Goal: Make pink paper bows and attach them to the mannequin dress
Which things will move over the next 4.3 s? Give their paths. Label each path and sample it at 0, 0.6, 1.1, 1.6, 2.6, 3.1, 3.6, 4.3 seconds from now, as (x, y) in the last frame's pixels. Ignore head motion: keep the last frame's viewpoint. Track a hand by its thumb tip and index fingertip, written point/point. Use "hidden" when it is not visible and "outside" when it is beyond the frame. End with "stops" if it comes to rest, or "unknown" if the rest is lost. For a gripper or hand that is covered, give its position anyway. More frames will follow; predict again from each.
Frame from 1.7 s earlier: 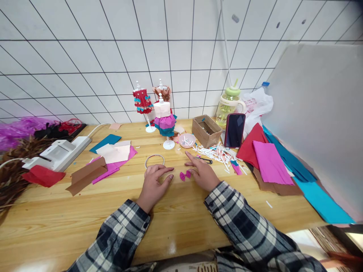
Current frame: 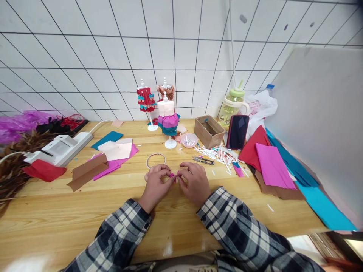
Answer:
small pink paper bow: (175, 176) (173, 172) (174, 174) (176, 180) (175, 177) (175, 175) (175, 175) (190, 163)
left hand: (174, 175)/(173, 179) (172, 174)/(172, 175) (173, 175)/(173, 177) (176, 177)/(177, 183) (174, 177)/(174, 177) (175, 177)/(175, 177) (174, 177)/(175, 176) (177, 137)/(172, 132)
right hand: (179, 177)/(178, 176) (178, 180)/(172, 175) (187, 173)/(179, 168) (181, 179)/(177, 178) (177, 177)/(178, 171) (177, 177)/(177, 177) (176, 177)/(176, 176) (189, 164)/(190, 161)

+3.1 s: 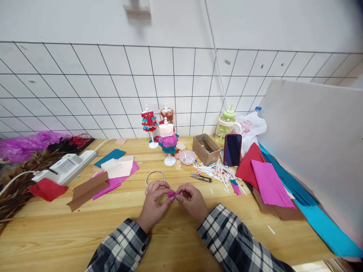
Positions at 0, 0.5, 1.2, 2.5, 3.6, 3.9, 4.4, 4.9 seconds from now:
small pink paper bow: (174, 194) (174, 193) (188, 182) (183, 151) (181, 157) (182, 159) (177, 152) (172, 144)
mannequin in pink and teal dress: (167, 141) (167, 141) (172, 140) (170, 176) (164, 179) (166, 181) (170, 176) (164, 163)
left hand: (174, 196)/(174, 195) (173, 195)/(174, 195) (176, 155)/(173, 150) (167, 202)/(166, 217) (161, 199)/(163, 204) (162, 200)/(164, 206) (172, 198)/(169, 212) (166, 185)/(169, 194)
right hand: (176, 196)/(176, 196) (175, 195)/(175, 194) (187, 183)/(188, 180) (186, 153)/(186, 154) (184, 156)/(181, 153) (182, 158)/(177, 154) (182, 156)/(177, 153) (199, 155)/(192, 151)

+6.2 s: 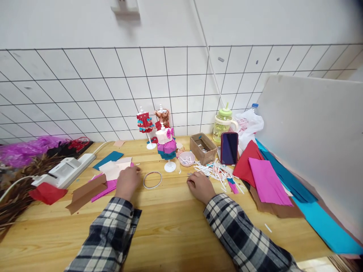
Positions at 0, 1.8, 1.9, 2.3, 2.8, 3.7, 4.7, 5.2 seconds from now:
black thread snips: (191, 175) (191, 175) (191, 175) (191, 175) (191, 175) (194, 179) (194, 195) (185, 179)
magenta crepe paper sheet: (110, 187) (114, 179) (126, 188) (162, 205) (152, 201) (157, 203) (148, 209) (148, 213)
thin tape ring: (152, 180) (152, 180) (152, 180) (152, 180) (152, 180) (152, 180) (191, 197) (209, 179)
left hand: (141, 172)/(142, 170) (102, 165)/(108, 166) (121, 171)/(122, 173) (160, 192)/(163, 185) (134, 197)/(128, 199) (159, 198)/(158, 199) (151, 204)/(159, 186) (145, 214)/(158, 187)
right hand: (189, 181)/(188, 183) (190, 183)/(188, 180) (186, 186)/(185, 178) (167, 206)/(166, 192) (181, 196)/(175, 192) (196, 180)/(195, 179) (199, 194)/(194, 194) (175, 184)/(179, 174)

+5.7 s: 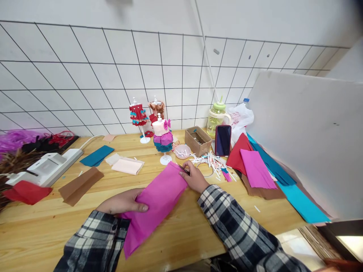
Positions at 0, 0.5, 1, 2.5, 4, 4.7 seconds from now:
black thread snips: (186, 171) (182, 186) (179, 201) (177, 196) (175, 199) (171, 196)
magenta crepe paper sheet: (155, 204) (151, 192) (151, 198) (152, 200) stops
left hand: (147, 213)/(158, 194) (149, 194)/(152, 194) (148, 190)/(155, 192) (155, 193)/(157, 185) (157, 196)/(160, 185) (159, 197)/(162, 186)
right hand: (180, 173)/(181, 170) (181, 179)/(180, 193) (171, 188)/(170, 201) (174, 189)/(173, 203) (171, 192)/(172, 205) (170, 194)/(171, 205)

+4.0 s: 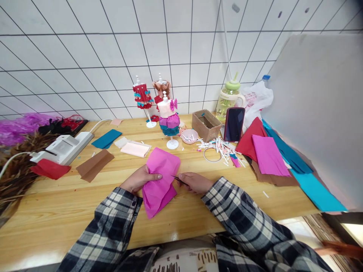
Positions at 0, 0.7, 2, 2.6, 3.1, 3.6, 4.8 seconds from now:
black thread snips: (180, 181) (177, 178) (174, 176) (174, 177) stops
right hand: (177, 174)/(178, 186) (176, 176)/(177, 185) (174, 176)/(176, 186) (174, 176)/(177, 186) (174, 176)/(176, 186) (174, 176)/(171, 183) (171, 175)/(172, 183)

